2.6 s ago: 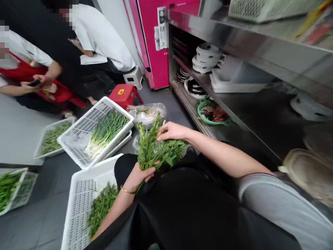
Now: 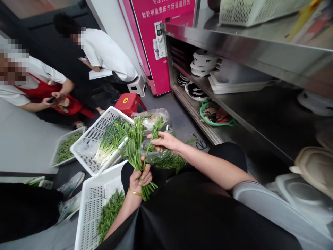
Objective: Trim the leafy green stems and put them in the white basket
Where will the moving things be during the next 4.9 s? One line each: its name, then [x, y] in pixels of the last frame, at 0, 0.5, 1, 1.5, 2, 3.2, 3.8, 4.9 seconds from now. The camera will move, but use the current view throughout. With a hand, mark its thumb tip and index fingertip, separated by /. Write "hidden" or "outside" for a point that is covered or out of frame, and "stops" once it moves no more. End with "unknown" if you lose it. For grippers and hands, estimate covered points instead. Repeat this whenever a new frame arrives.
bunch of leafy green stems: [137, 153] [143, 156] [134, 154] [141, 151] [141, 151] [145, 153] [148, 148] [146, 150]
handful of trimmed leafy tips: hidden hidden hidden hidden hidden [185, 141] [177, 150] [187, 150]
left hand: [140, 172]/[143, 159] [147, 180]/[153, 168] [140, 169]/[145, 158] [151, 164]/[153, 152] [152, 166]/[152, 162] [156, 162]/[155, 165] [162, 157]/[162, 158] [157, 161]/[158, 159]
right hand: [150, 144]/[149, 141] [159, 125]/[161, 127] [183, 141]/[186, 140] [158, 141]/[159, 143] [174, 137]/[170, 134] [178, 131]/[179, 136] [170, 146]/[173, 154] [174, 146]/[175, 146]

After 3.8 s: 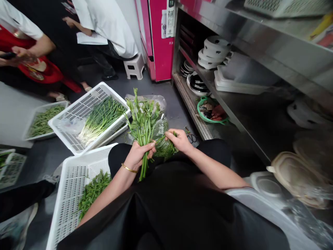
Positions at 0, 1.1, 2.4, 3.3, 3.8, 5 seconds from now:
bunch of leafy green stems: [143, 133] [140, 135] [143, 135] [129, 122] [130, 118] [119, 135]
handful of trimmed leafy tips: [173, 139] [182, 141] [167, 136] hidden hidden [187, 164]
left hand: [157, 145]/[156, 145] [151, 148]/[151, 146] [152, 148]/[153, 145] [138, 124]/[139, 125] [141, 125]/[142, 125] [138, 149]/[143, 146]
right hand: [167, 134]/[168, 142] [170, 135]/[171, 136] [158, 136]/[162, 134] [162, 150]/[164, 149] [161, 144]/[163, 145] [174, 154]/[178, 153]

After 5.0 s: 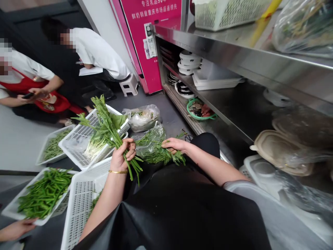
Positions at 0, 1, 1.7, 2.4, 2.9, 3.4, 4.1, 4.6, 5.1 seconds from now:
bunch of leafy green stems: [112, 133] [123, 136] [129, 142] [144, 139] [134, 142] [132, 144] [143, 145] [151, 138] [144, 143]
handful of trimmed leafy tips: [174, 154] [174, 157] [161, 152] [181, 135] [168, 142] [168, 143] [166, 153] [165, 145] [163, 145]
left hand: [128, 143]/[132, 141] [133, 138]/[137, 140] [136, 140]/[141, 143] [151, 147]/[153, 140] [146, 148]/[146, 147] [143, 154]/[144, 152] [152, 154]/[152, 155] [159, 150]/[160, 146] [152, 149]/[156, 149]
right hand: [162, 146]/[166, 146] [164, 156]/[170, 157] [153, 148]/[155, 148] [174, 124]/[175, 128] [159, 137]/[162, 139] [163, 141]/[167, 142] [159, 145]/[160, 148] [154, 139]/[158, 139] [156, 138]/[158, 139]

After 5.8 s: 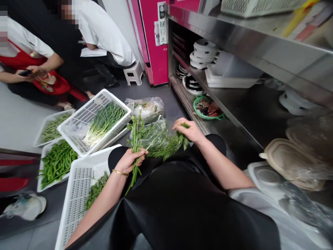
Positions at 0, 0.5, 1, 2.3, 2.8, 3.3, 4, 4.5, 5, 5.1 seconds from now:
bunch of leafy green stems: [136, 144] [142, 140] [143, 141] [139, 142] [132, 143] [146, 141] [143, 138] [139, 141] [142, 143] [145, 142]
handful of trimmed leafy tips: [183, 137] [177, 152] [173, 140] [178, 149] [188, 142] [171, 156] [170, 146] [171, 146] [173, 144] [164, 152]
left hand: [146, 152]/[147, 153] [152, 149]/[156, 149] [154, 146]/[157, 144] [148, 154]/[151, 147] [142, 153]/[142, 152] [153, 155]/[155, 154] [151, 146]/[154, 144] [150, 149]/[152, 148] [151, 152]/[152, 154] [153, 152]/[154, 153]
right hand: [175, 126]/[173, 129] [168, 144]/[169, 148] [162, 129]/[166, 133] [168, 140]/[168, 143] [180, 130]/[180, 133] [163, 144]/[164, 147] [158, 135]/[161, 136] [168, 139]/[163, 137] [167, 140]/[166, 140] [162, 148]/[161, 148]

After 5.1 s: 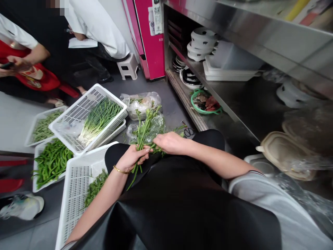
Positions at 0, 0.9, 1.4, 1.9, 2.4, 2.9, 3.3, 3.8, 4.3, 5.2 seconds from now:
bunch of leafy green stems: [142, 139] [146, 137] [136, 141] [137, 141] [134, 139] [141, 137] [140, 138] [144, 138] [143, 140] [137, 140]
handful of trimmed leafy tips: [162, 149] [167, 143] [163, 145] [167, 144] [186, 137] [161, 144] [168, 140] [161, 147] [164, 151] [179, 134]
left hand: [151, 149]/[152, 150] [151, 148]/[156, 146] [145, 152]/[148, 154] [144, 154]/[146, 154] [140, 153]/[141, 151] [142, 150]/[142, 155] [143, 150]/[141, 158] [149, 148]/[150, 153] [149, 150]/[150, 153] [144, 151]/[147, 152]
right hand: [160, 145]/[159, 145] [154, 132]/[157, 133] [158, 141]/[155, 137] [163, 138]/[161, 137] [180, 125]/[181, 125] [158, 141]/[158, 141] [164, 131]/[163, 131] [156, 145]/[157, 145] [160, 136]/[161, 141] [169, 130]/[168, 129]

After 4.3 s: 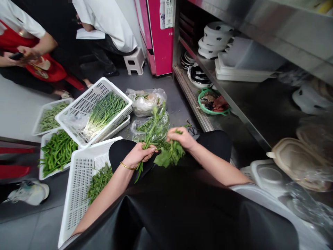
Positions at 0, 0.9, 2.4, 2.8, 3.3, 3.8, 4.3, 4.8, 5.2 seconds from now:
bunch of leafy green stems: [149, 138] [143, 138] [144, 141] [152, 144] [147, 141] [148, 140] [149, 143] [147, 152] [152, 144]
handful of trimmed leafy tips: [172, 151] [188, 134] [194, 137] [171, 141] [185, 132] [172, 142] [165, 148] [204, 134] [194, 143]
left hand: [156, 148]/[156, 152] [151, 149]/[153, 150] [151, 148]/[150, 150] [158, 151]/[155, 151] [153, 147]/[146, 147] [152, 150]/[149, 150] [156, 149]/[152, 149] [152, 145]/[150, 149] [156, 146]/[155, 149]
right hand: [168, 135]/[169, 140] [178, 130]/[176, 128] [189, 124]/[188, 126] [169, 134]/[167, 135] [177, 130]/[175, 125] [169, 139]/[169, 140] [159, 147]/[158, 147] [199, 118]/[197, 122] [185, 133]/[187, 135]

